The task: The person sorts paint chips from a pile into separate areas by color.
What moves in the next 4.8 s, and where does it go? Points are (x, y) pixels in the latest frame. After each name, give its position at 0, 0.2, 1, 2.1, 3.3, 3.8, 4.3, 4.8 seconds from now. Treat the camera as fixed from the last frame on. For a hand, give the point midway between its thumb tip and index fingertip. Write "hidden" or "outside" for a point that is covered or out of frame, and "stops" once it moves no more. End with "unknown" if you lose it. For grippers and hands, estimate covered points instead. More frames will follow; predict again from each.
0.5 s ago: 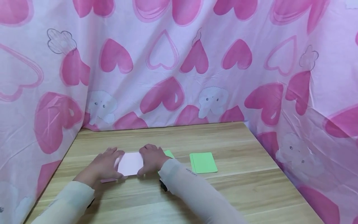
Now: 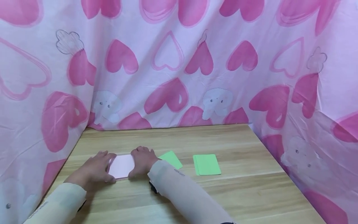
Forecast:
green paint chip: (171, 160) (171, 160) (171, 160) (165, 162) (169, 163) (180, 160) (197, 159) (207, 161)
left hand: (115, 170) (112, 171) (118, 168) (161, 167) (163, 168) (173, 162) (189, 161) (200, 162)
right hand: (129, 168) (127, 169) (136, 164) (169, 163) (174, 164) (185, 161) (202, 161) (212, 163)

